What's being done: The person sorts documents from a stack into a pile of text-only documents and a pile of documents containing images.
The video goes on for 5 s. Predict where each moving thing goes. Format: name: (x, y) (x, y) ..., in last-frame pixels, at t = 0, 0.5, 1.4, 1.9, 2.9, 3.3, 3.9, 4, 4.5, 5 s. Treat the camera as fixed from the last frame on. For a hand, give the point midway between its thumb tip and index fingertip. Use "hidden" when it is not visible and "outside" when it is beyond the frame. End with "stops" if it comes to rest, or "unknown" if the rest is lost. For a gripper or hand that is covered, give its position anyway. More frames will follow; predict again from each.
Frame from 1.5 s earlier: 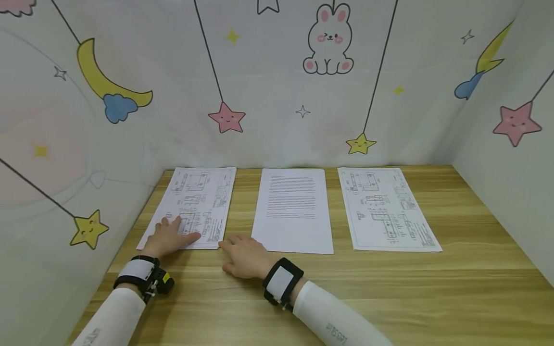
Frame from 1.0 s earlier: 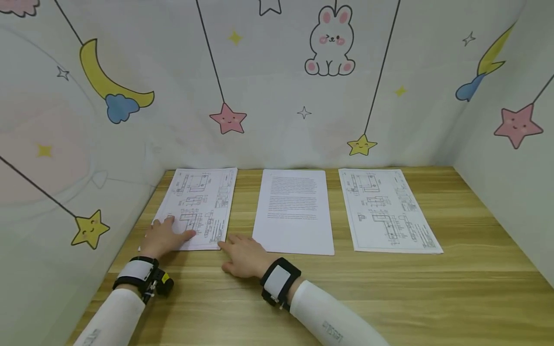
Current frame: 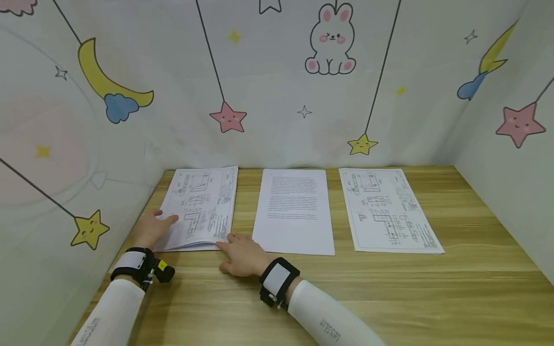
technical drawing sheet: (198, 206) (203, 203) (201, 205) (203, 204) (222, 187) (247, 184) (270, 185) (273, 185) (291, 188) (310, 188)
left hand: (166, 214) (164, 216) (164, 220) (167, 215) (188, 205) (214, 204) (243, 214) (246, 215) (263, 217) (282, 218)
right hand: (214, 253) (216, 254) (215, 241) (224, 220) (255, 200) (275, 192) (295, 197) (298, 197) (315, 198) (334, 197)

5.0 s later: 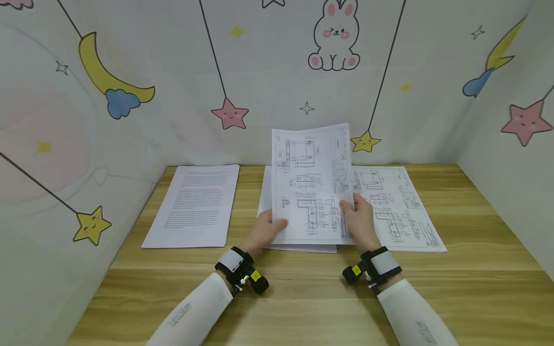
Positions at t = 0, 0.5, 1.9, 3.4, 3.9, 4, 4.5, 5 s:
technical drawing sheet: (313, 185) (342, 188) (385, 205) (391, 207) stops
left hand: (284, 216) (306, 218) unknown
right hand: (336, 195) (367, 197) (415, 209) (337, 198) (298, 207) (291, 209) (256, 222) (223, 243)

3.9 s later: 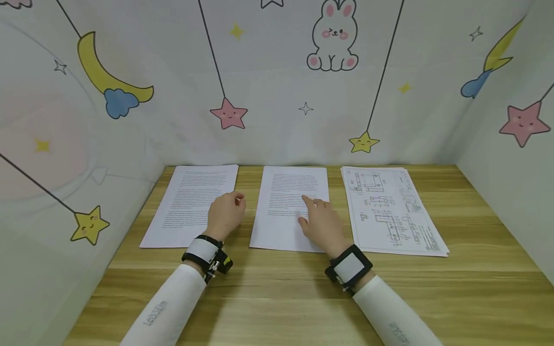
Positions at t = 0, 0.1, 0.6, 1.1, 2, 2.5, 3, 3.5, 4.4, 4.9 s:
text-only sheet: (194, 203) (194, 203) (194, 203) (194, 203) (201, 202) (203, 202) (210, 201) (209, 199) (203, 200) (203, 193)
left hand: (240, 198) (231, 199) (192, 211) (174, 218) (186, 219) (176, 219) (175, 211) (170, 209) (164, 212) unknown
right hand: (296, 207) (289, 209) (254, 222) (221, 243) (216, 246) (217, 249) (219, 249) unknown

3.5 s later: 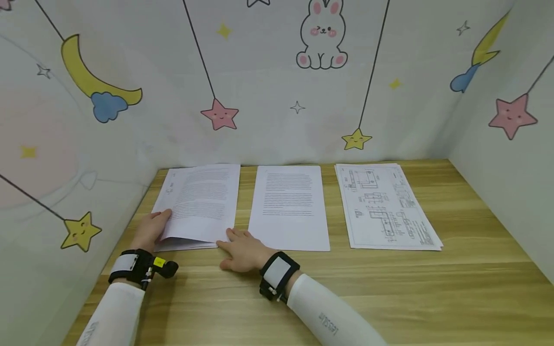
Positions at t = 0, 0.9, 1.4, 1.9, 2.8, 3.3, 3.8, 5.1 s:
text-only sheet: (203, 201) (197, 202) (194, 195) (209, 184) (260, 189) (279, 186) (289, 193) (288, 206)

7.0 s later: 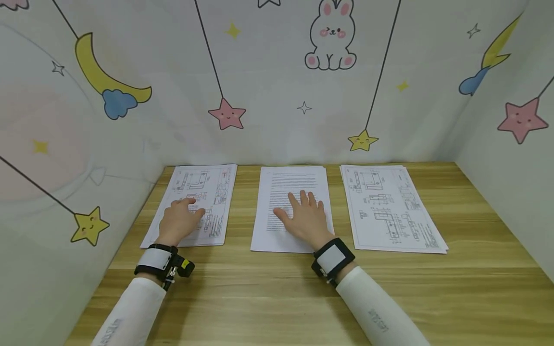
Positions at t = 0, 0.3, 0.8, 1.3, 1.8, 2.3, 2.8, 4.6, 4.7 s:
technical drawing sheet with red mark: (195, 202) (195, 202) (195, 202) (195, 202) (195, 202) (202, 201) (202, 201) hidden (205, 198)
left hand: (196, 205) (180, 211) (166, 220) (170, 223) (177, 221) (185, 218) (170, 206) unknown

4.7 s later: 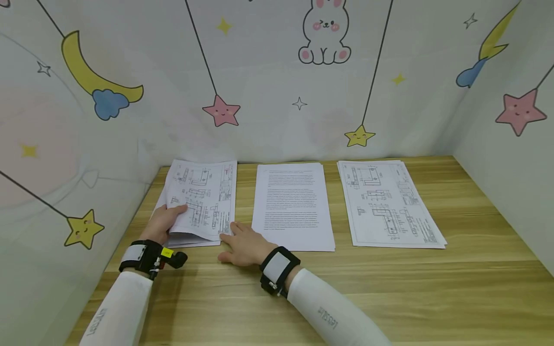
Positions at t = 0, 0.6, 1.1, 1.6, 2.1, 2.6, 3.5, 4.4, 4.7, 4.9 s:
technical drawing sheet with red mark: (201, 198) (203, 190) (221, 189) (219, 194) (222, 195) (217, 196) (208, 186) (246, 191) (255, 190) (264, 189)
left hand: (183, 204) (184, 201) (199, 201) (182, 197) (166, 196) (182, 200) (182, 194) (220, 198) (230, 197) (238, 195)

